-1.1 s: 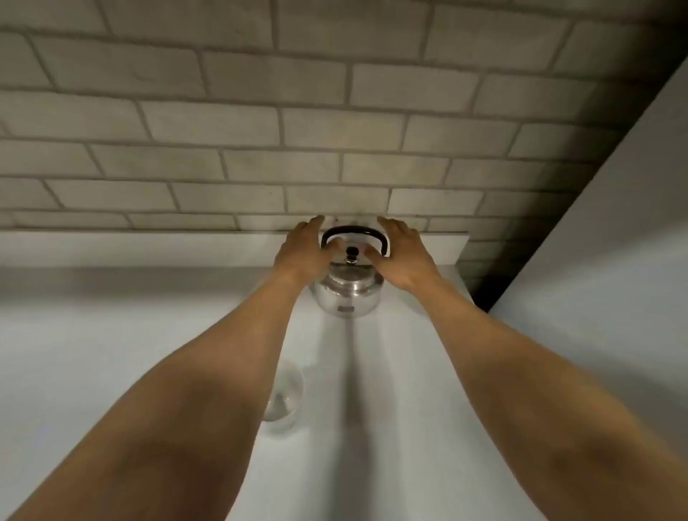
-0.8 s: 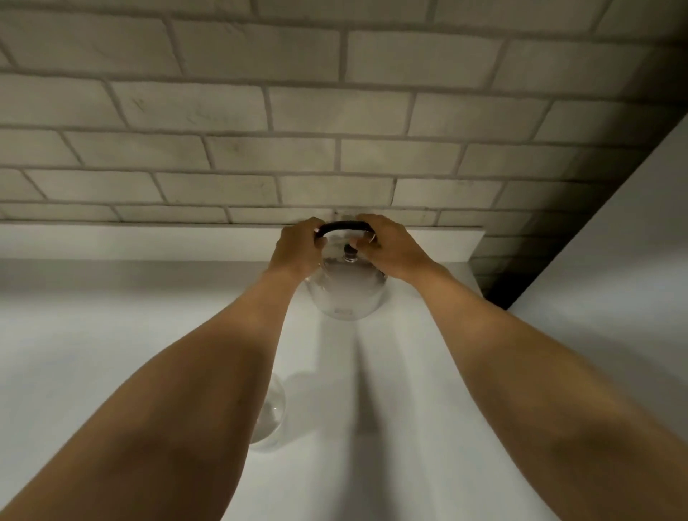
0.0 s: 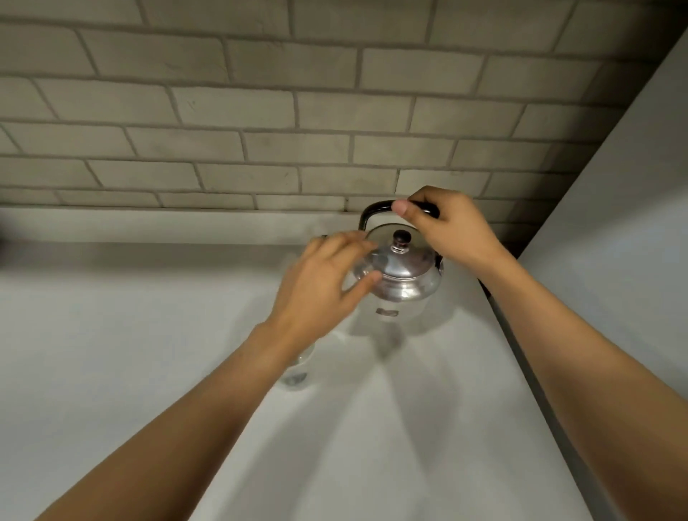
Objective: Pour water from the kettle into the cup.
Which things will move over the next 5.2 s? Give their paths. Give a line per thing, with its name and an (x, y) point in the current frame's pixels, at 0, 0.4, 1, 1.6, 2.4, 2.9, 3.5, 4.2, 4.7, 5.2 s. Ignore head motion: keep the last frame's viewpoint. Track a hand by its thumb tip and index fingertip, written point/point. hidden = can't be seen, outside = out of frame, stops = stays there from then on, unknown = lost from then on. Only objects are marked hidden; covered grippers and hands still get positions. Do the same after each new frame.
silver kettle with black handle: (398, 269) (412, 336) (392, 352) (389, 352) (407, 329) (416, 325) (419, 317) (415, 307) stops
left hand: (376, 271)/(372, 243) (403, 337)/(393, 289) (385, 363)/(368, 316) (378, 363)/(363, 319) (385, 345)/(368, 300) (390, 344)/(373, 298) (390, 336)/(374, 290) (385, 327)/(370, 284) stops
right hand: (395, 201)/(400, 213) (406, 260)/(410, 270) (352, 276)/(361, 272) (319, 292)/(321, 281) (307, 279)/(314, 276) (311, 281)/(319, 275) (307, 279)/(319, 273) (299, 272)/(308, 264) stops

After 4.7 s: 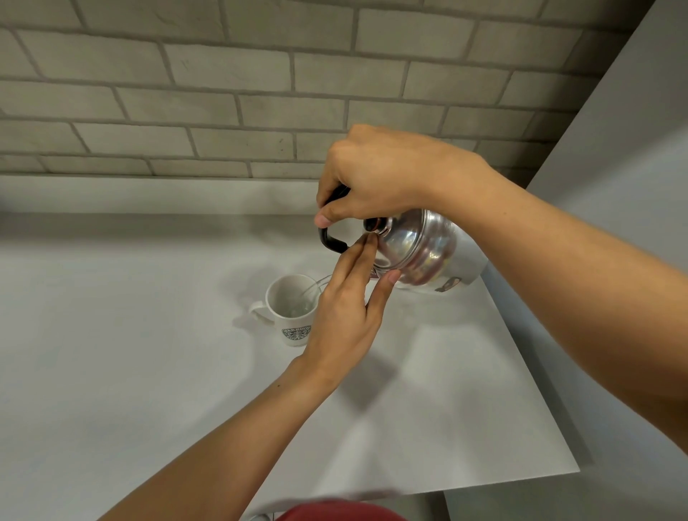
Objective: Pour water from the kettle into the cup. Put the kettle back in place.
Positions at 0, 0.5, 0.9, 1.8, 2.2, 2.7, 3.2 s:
silver kettle with black handle: (419, 245) (416, 247) (405, 273) (412, 281) (379, 237) (357, 222) (357, 216)
left hand: (392, 268)/(376, 233) (389, 270)/(372, 235) (377, 292)/(365, 252) (377, 242)/(380, 233) (347, 201)/(347, 202) (329, 192)/(328, 198) (338, 190)/(328, 182)
right hand: (309, 219)/(317, 213) (309, 216)/(317, 211) (331, 218)/(335, 215) (429, 226)/(422, 206) (413, 209)/(410, 214) (386, 196)/(384, 201) (380, 201)/(380, 190)

